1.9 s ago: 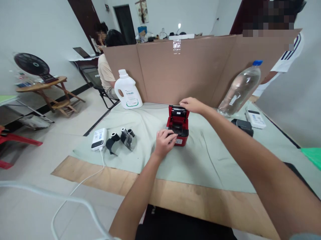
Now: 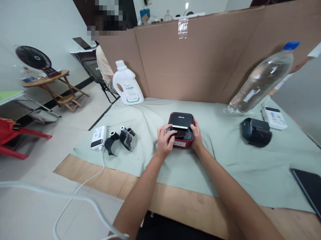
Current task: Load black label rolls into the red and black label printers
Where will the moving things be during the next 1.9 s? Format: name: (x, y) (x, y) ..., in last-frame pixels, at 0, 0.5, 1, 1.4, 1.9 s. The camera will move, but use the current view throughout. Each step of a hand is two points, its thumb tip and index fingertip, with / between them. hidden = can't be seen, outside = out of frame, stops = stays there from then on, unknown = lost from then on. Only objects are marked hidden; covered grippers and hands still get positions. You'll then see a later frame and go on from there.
left hand: (173, 136)/(176, 133) (179, 138)/(176, 136) (173, 135)/(167, 123) (174, 136)/(170, 123) (174, 136)/(169, 123)
right hand: (191, 125)/(190, 116) (193, 125)/(191, 118) (191, 138)/(192, 126) (180, 143)/(192, 124) (179, 143)/(192, 124)

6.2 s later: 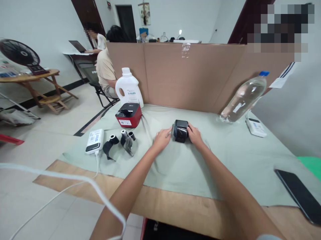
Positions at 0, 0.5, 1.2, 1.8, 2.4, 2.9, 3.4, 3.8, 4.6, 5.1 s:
small black label printer: (181, 131) (181, 129) (181, 128) (180, 128) (177, 130) (175, 127) (175, 127) (175, 127) (181, 122) (182, 123)
black label roll with white core: hidden hidden hidden (181, 129) (163, 112) (112, 142) (113, 149) stops
black label roll with white core: (124, 137) (124, 137) (124, 137) (124, 137) (124, 137) (124, 137) (124, 137) (124, 136) (182, 119) (181, 123)
left hand: (170, 136)/(173, 129) (168, 136)/(174, 125) (175, 131)/(173, 125) (176, 131)/(173, 125) (176, 130)/(174, 127) (174, 130)/(174, 126) (175, 130)/(175, 127) (175, 130)/(175, 127) (175, 135)/(180, 130) (175, 137)/(181, 135)
right hand: (188, 127)/(187, 123) (188, 129)/(186, 125) (189, 128)/(186, 124) (185, 124)/(183, 123) (162, 108)/(162, 105) (109, 144)/(112, 142) (123, 129)/(124, 129) (121, 134)/(124, 132) (184, 120)/(184, 118) (184, 125)/(182, 123)

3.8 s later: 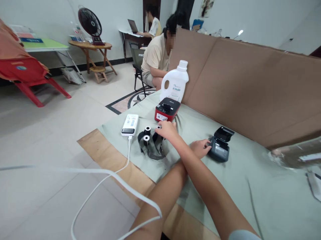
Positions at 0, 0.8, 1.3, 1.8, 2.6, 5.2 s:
small black label printer: (219, 147) (236, 149) (235, 149) (234, 150) (232, 153) outside
black label roll with white core: (158, 132) (227, 139) (221, 143) (220, 144) hidden hidden
left hand: (211, 147)/(212, 144) (211, 154)/(220, 151) (210, 155)/(218, 156) (213, 158)/(219, 159) (214, 164)/(217, 163) (163, 108)/(164, 107)
right hand: (156, 129)/(158, 127) (229, 142)/(228, 139) (224, 146)/(221, 142) (230, 138)/(233, 134) (222, 148)/(221, 143) (169, 119)/(179, 109)

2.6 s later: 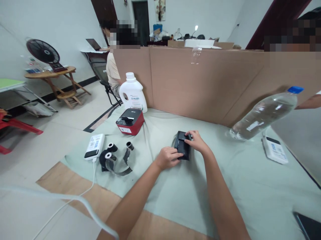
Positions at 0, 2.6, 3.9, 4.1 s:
red label printer with black lid: (130, 122) (132, 120) (182, 146) (182, 147)
small black label printer: (183, 145) (254, 164) stops
left hand: (179, 158)/(182, 156) (121, 120)/(124, 118) (170, 145)/(170, 147) (171, 145)/(167, 148)
right hand: (186, 140)/(185, 136) (130, 129)/(139, 116) (181, 160)/(194, 147) (181, 160)/(194, 146)

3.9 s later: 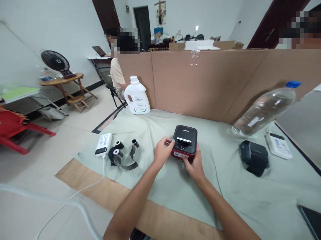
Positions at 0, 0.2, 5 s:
red label printer with black lid: (184, 143) (184, 143) (180, 138)
left hand: (173, 142)/(172, 143) (173, 141)/(170, 144) (169, 138)/(170, 131)
right hand: (183, 155)/(196, 143) (183, 155)/(196, 143) (175, 149)/(188, 133)

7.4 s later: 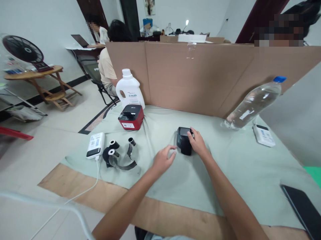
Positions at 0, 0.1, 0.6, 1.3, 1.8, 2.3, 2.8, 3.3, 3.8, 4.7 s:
left hand: (176, 153)/(178, 148) (172, 146)/(174, 138) (172, 143)/(178, 133) (170, 143)/(178, 134) (171, 143)/(178, 134) (172, 140)/(176, 130) (171, 142)/(177, 133) (171, 141)/(175, 130) (177, 131)/(178, 122) (180, 128)/(184, 121)
right hand: (188, 132)/(189, 128) (191, 134)/(190, 129) (193, 135)/(188, 131) stops

